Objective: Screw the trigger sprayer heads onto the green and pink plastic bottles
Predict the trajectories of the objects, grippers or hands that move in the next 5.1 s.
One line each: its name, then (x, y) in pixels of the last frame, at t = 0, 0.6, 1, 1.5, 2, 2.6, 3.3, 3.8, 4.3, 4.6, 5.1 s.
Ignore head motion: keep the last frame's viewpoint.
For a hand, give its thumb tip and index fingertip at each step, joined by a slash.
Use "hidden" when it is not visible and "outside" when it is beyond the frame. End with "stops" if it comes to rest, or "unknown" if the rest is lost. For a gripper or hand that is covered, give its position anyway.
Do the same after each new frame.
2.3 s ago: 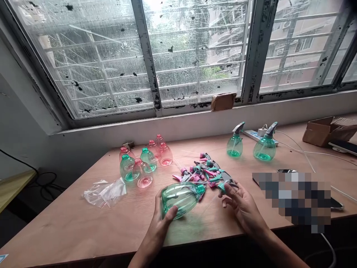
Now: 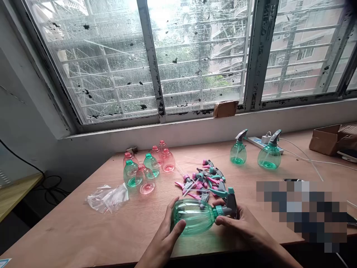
left hand: (182, 217)/(179, 196) (183, 220)/(179, 198) (196, 250)/(182, 199) (193, 236)/(182, 198) (184, 222)/(182, 198) (194, 243)/(182, 198) (191, 240)/(182, 198) (187, 230)/(181, 198) (189, 230)/(180, 197) (186, 224)/(181, 199) (195, 250)/(183, 200)
right hand: (217, 218)/(212, 207) (218, 216)/(217, 211) (220, 210)/(219, 212) (219, 209)/(218, 209) (220, 207)/(219, 208) (219, 207)/(220, 212) (221, 206)/(218, 205) (221, 207)/(218, 205) (220, 208)/(216, 204) stops

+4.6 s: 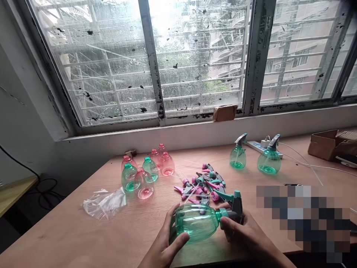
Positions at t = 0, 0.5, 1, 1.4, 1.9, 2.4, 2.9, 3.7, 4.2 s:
left hand: (186, 231)/(181, 204) (195, 259)/(183, 205) (193, 253)/(183, 204) (185, 240)/(182, 203) (193, 253)/(180, 202) (195, 255)/(180, 202) (194, 248)/(179, 202) (194, 255)/(181, 203) (197, 260)/(182, 204)

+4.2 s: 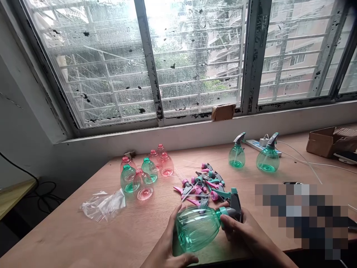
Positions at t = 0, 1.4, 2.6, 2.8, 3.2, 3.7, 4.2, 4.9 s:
left hand: (197, 261)/(181, 204) (191, 247)/(177, 201) (190, 247)/(180, 204) (188, 246)/(180, 205) (188, 245)/(182, 206) (184, 236)/(183, 206) (187, 244)/(181, 204) (189, 248)/(181, 204)

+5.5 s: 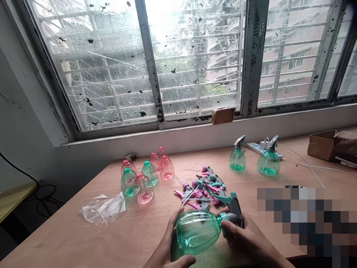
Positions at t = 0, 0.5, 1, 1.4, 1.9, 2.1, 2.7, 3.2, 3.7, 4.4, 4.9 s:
left hand: (192, 256)/(183, 208) (192, 256)/(183, 209) (191, 255)/(184, 209) (194, 261)/(183, 209) (188, 253)/(184, 210) (195, 267)/(182, 208) (193, 265)/(182, 209) (188, 253)/(182, 209) (190, 266)/(178, 207) (188, 257)/(179, 207) (193, 260)/(182, 207)

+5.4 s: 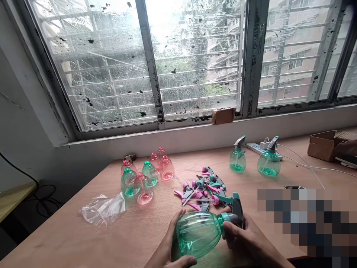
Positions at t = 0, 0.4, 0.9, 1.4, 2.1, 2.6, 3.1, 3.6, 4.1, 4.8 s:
green and grey trigger sprayer head: (236, 210) (236, 211) (235, 210) (235, 210) (235, 212) (237, 220) (234, 213) stops
left hand: (191, 257)/(183, 210) (186, 252)/(181, 209) (189, 259)/(183, 211) (188, 255)/(184, 212) (191, 259)/(184, 210) (176, 229)/(181, 208) (189, 262)/(183, 211) (183, 241)/(182, 212) (182, 248)/(182, 211) (186, 259)/(181, 210)
right hand: (223, 220)/(219, 217) (223, 222)/(219, 219) (223, 220)/(219, 218) (223, 221)/(219, 216) (222, 222)/(219, 219) (223, 233)/(216, 221) (221, 224)/(218, 218) (221, 228)/(218, 221) (221, 224)/(217, 217) (222, 224)/(217, 217)

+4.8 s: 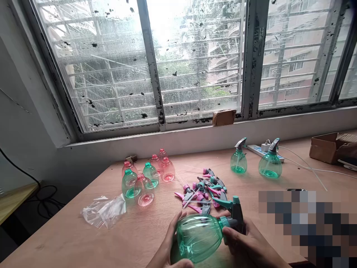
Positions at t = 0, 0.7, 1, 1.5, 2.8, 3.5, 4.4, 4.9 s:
translucent green plastic bottle: (199, 237) (199, 240) (199, 239) (200, 236) (200, 235) (206, 241) (245, 186) (258, 169)
green and grey trigger sprayer head: (236, 215) (237, 218) (235, 216) (234, 212) (230, 207) (231, 203) (251, 162) (258, 149)
left hand: (187, 262)/(182, 211) (185, 258)/(185, 216) (191, 265)/(184, 216) outside/(186, 217) (197, 264)/(184, 216) outside/(194, 224) outside/(199, 233) outside/(202, 241)
right hand: (224, 226)/(218, 220) (225, 231)/(214, 224) (223, 228)/(218, 230) (221, 222)/(230, 239) (223, 212)/(227, 226) (229, 228)/(217, 218) unknown

